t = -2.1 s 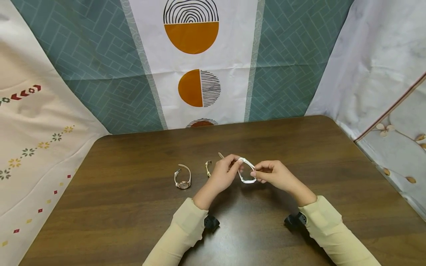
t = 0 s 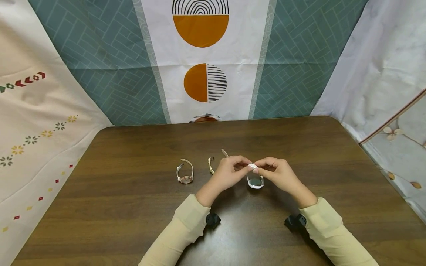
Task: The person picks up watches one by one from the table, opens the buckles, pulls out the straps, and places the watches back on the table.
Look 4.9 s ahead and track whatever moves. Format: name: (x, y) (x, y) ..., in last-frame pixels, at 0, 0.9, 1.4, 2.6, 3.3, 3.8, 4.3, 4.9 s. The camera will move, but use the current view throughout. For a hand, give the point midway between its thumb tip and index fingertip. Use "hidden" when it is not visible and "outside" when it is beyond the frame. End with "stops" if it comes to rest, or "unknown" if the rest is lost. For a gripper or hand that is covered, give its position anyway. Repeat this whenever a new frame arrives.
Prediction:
left hand: (250, 167) (247, 168) (248, 169) (250, 167) (251, 168) (250, 166) (241, 156) (244, 157)

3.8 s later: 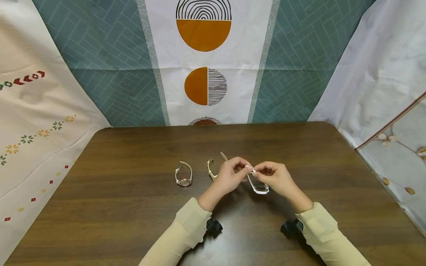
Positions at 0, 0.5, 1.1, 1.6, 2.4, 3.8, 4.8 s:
white wristwatch: (259, 183) (254, 180) (255, 180) (257, 177) (259, 178) (259, 168) (256, 175)
left hand: (250, 169) (241, 159) (244, 161) (250, 169) (253, 176) (248, 162) (247, 170)
right hand: (252, 174) (249, 175) (250, 174) (252, 170) (256, 167) (270, 154) (262, 165)

